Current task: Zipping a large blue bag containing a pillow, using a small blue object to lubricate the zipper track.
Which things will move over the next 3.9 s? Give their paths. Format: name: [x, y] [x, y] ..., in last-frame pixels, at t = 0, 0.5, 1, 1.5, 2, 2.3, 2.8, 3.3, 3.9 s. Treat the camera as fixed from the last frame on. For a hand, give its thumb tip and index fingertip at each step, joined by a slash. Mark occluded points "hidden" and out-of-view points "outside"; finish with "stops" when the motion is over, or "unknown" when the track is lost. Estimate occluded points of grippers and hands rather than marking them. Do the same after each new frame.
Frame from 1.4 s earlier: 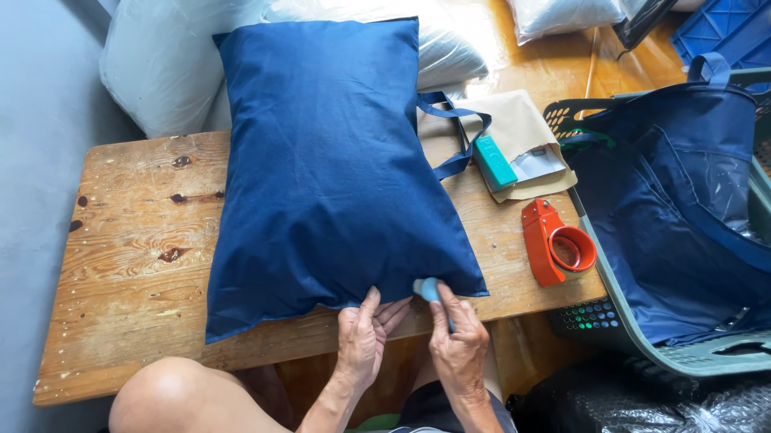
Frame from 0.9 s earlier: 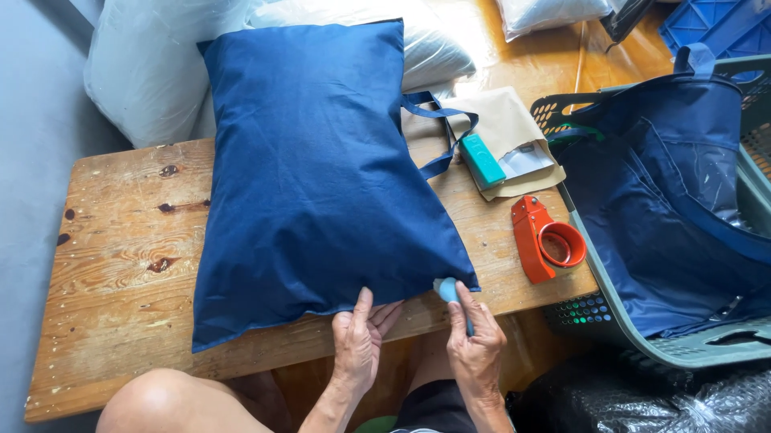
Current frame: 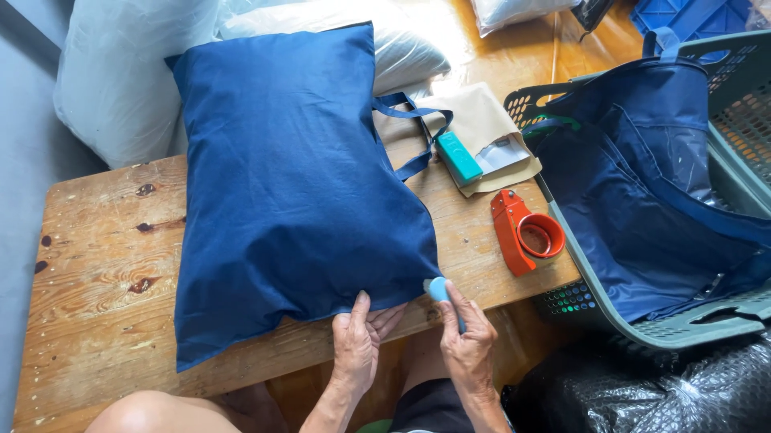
large blue pillow bag: [295, 192] [298, 189] [300, 188] [302, 185] [300, 186] [299, 188] [281, 198] [280, 206] [195, 173]
small light blue brush: [446, 298] [449, 299] [470, 296] [484, 296] [463, 297] [467, 295] [434, 272] [364, 228] [133, 255]
left hand: [366, 290]/[390, 286] [394, 284]/[412, 284] [437, 285]/[446, 286] [436, 287]/[446, 291] [429, 290]/[436, 292] [424, 289]/[425, 295] [358, 353]/[344, 357] [207, 226]/[167, 214] [254, 328]/[257, 309]
right hand: [442, 303]/[446, 282] [443, 307]/[446, 285] [468, 304]/[472, 282] [477, 303]/[483, 282] [464, 305]/[467, 283] [464, 305]/[467, 284] [422, 277]/[433, 260] [320, 245]/[351, 237] [195, 248]/[172, 249]

